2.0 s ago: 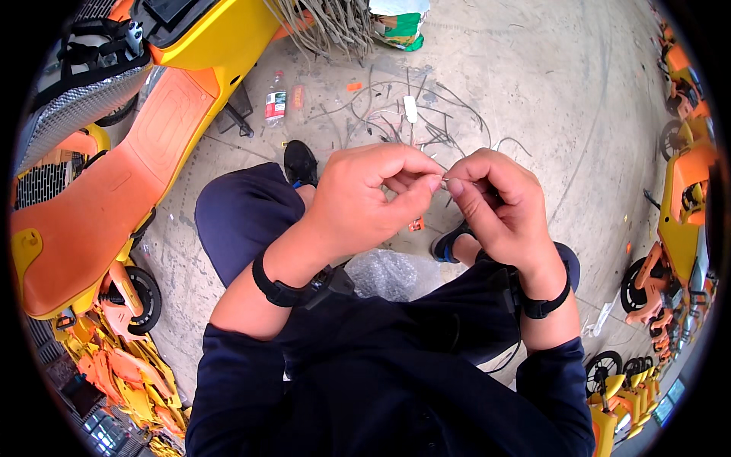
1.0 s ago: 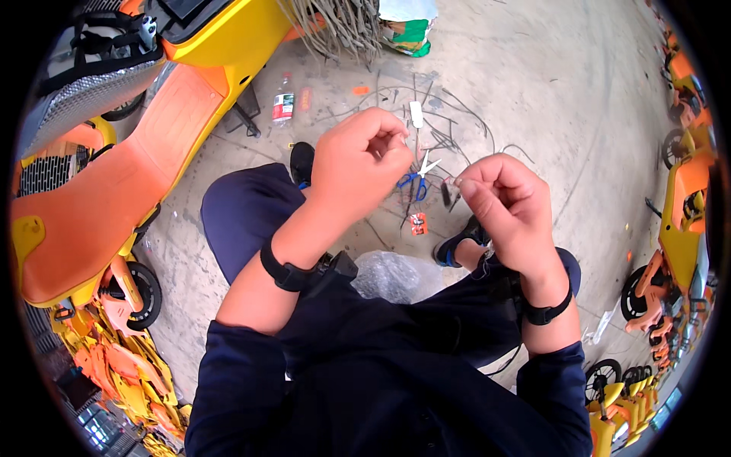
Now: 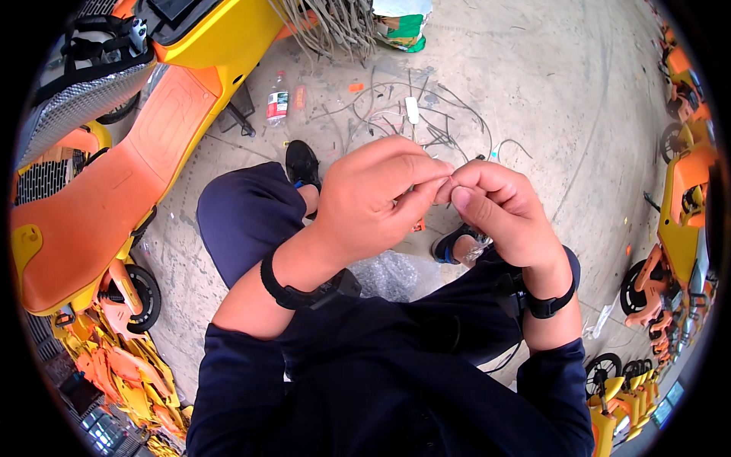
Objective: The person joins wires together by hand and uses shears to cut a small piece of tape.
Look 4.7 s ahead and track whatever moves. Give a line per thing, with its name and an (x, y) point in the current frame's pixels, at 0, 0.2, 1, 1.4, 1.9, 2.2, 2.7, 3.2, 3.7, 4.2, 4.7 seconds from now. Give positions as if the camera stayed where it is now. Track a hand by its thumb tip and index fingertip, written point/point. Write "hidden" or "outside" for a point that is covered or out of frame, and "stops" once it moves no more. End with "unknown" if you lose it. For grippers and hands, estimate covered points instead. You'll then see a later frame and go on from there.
right hand: (459, 195)/(449, 200) (453, 196)/(439, 195) (456, 198)/(449, 181) (459, 197)/(448, 181) (459, 198)/(447, 183) (461, 194)/(449, 178) (464, 193)/(449, 178) (464, 194)/(449, 177) (459, 192)/(445, 176) (471, 186)/(459, 185) (465, 204)/(452, 203)

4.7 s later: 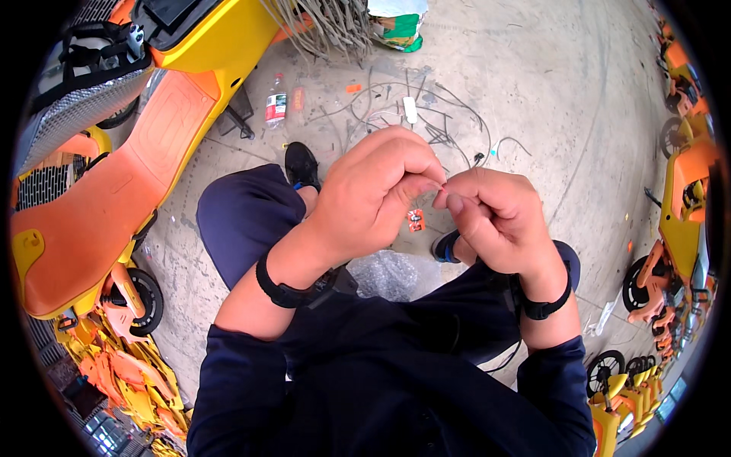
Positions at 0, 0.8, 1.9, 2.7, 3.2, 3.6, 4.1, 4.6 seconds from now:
thin red and black wire assembly with black connector: (442, 186) (446, 159) (445, 162) (441, 167) (445, 174) (448, 168) (440, 172) (441, 178)
left hand: (431, 179)/(434, 171) (425, 172)/(435, 159) (428, 172)/(435, 159) (425, 172)/(425, 163) (428, 179)/(429, 171) (436, 181)/(440, 165) (420, 185)/(428, 177) (396, 148)/(399, 144)
right hand: (461, 203)/(448, 202) (449, 185)/(445, 169) (453, 186)/(445, 173) (448, 184)/(436, 178) (454, 189)/(439, 195) (454, 184)/(446, 185) (454, 192)/(446, 192) (463, 198)/(451, 204)

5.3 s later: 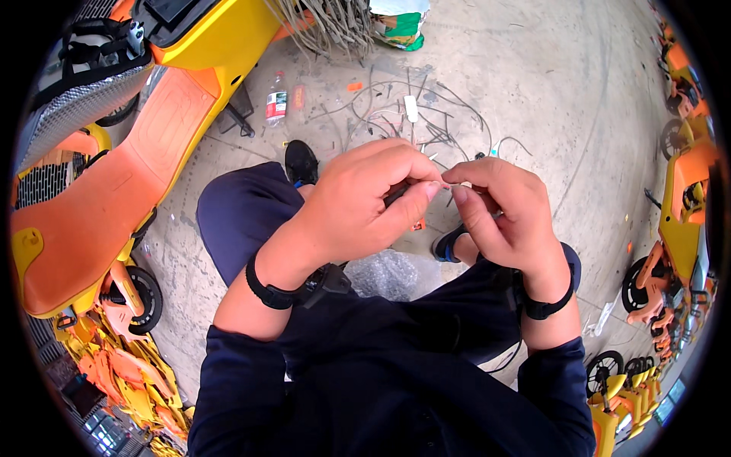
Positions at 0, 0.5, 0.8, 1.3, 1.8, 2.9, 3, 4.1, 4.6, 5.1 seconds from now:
thin red and black wire assembly with black connector: (448, 185) (437, 191) (444, 170) (445, 174) (441, 179) (435, 183) (433, 187) (438, 156) (444, 158) (446, 160)
left hand: (426, 188)/(428, 181) (425, 191)/(425, 183) (424, 174)/(430, 156) (427, 177)/(435, 167) (427, 178)/(431, 170) (405, 193)/(412, 187) (404, 182)/(409, 179) (423, 162)/(415, 156) (440, 187)/(441, 173) (437, 190)/(442, 176)
right hand: (462, 190)/(456, 186) (451, 209)/(442, 213) (456, 183)/(446, 187) (449, 190)/(449, 183) (453, 195)/(450, 191) (447, 197)/(443, 190) (452, 198)/(445, 191) (454, 168)/(441, 158) (460, 167)/(448, 156) (460, 168)/(450, 160)

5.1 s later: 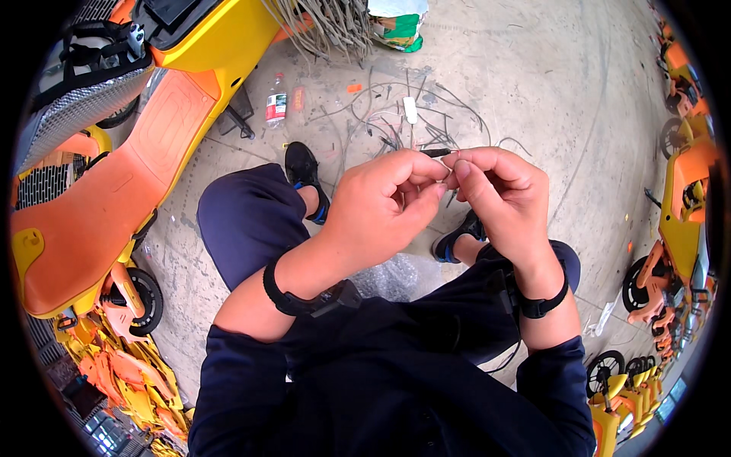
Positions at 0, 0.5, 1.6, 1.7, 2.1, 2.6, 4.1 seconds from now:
left hand: (436, 190)/(441, 177) (440, 194)/(445, 179) (427, 174)/(421, 172) (429, 175)/(425, 172) (432, 177)/(428, 175) (430, 176)/(426, 176) (431, 191)/(424, 188)
right hand: (458, 168)/(448, 161) (461, 169)/(452, 163) (450, 169)/(441, 164) (451, 166)/(440, 161) (449, 169)/(439, 161) (449, 173)/(442, 163) (453, 181)/(448, 176)

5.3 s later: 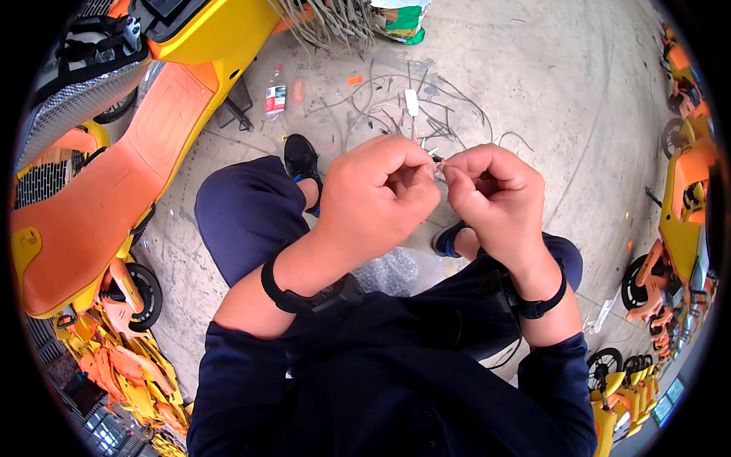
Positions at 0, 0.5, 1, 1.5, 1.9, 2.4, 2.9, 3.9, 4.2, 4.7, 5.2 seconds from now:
thin red and black wire assembly with black connector: (440, 166) (448, 170) (456, 184) (450, 175) (445, 156) (452, 169) (447, 193) (445, 199) (442, 201) (442, 191) (436, 211)
left hand: (424, 173)/(421, 172) (436, 171)/(431, 166) (425, 166)/(438, 179) (437, 185)/(438, 185) (435, 179)/(434, 176) (429, 183)/(443, 186) (430, 195)/(423, 207) (407, 197)/(389, 213) (395, 194)/(380, 215) (422, 195)/(406, 214) (427, 220)/(390, 242)
right hand: (449, 174)/(450, 171) (452, 177)/(455, 174) (474, 185)/(468, 184) (478, 169)/(468, 184) (471, 165)/(455, 172) (504, 148)/(485, 164) (480, 161)/(482, 190) (484, 163)/(499, 191) (493, 164)/(501, 192) (469, 185)/(450, 191) (456, 200)/(443, 204)

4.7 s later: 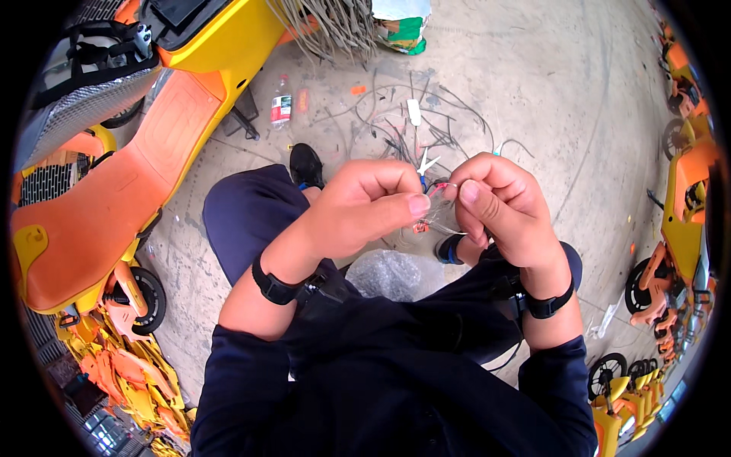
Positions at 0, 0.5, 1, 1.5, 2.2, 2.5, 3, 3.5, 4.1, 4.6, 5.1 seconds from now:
thin red and black wire assembly with black connector: (440, 194) (434, 214) (423, 223) (447, 182) (438, 180) (440, 175) (430, 177) (437, 185) (438, 192) (424, 195) (452, 183)
left hand: (421, 199)/(406, 217) (425, 222)/(391, 244) (398, 230)/(362, 250) (423, 187)/(426, 159) (423, 182)/(417, 177) (426, 181)/(424, 175) (409, 171)/(414, 179) (421, 181)/(420, 183) (421, 189)/(408, 192) (408, 168)/(409, 195) (374, 130)/(395, 140)
right hand: (466, 188)/(448, 195) (454, 203)/(441, 207) (461, 207)/(444, 220) (479, 176)/(460, 188) (460, 181)/(447, 185) (454, 187)/(445, 188) (455, 189)/(447, 182) (444, 195)/(436, 174) (434, 203)/(435, 182) (431, 204)/(426, 183) (461, 190)/(454, 162)

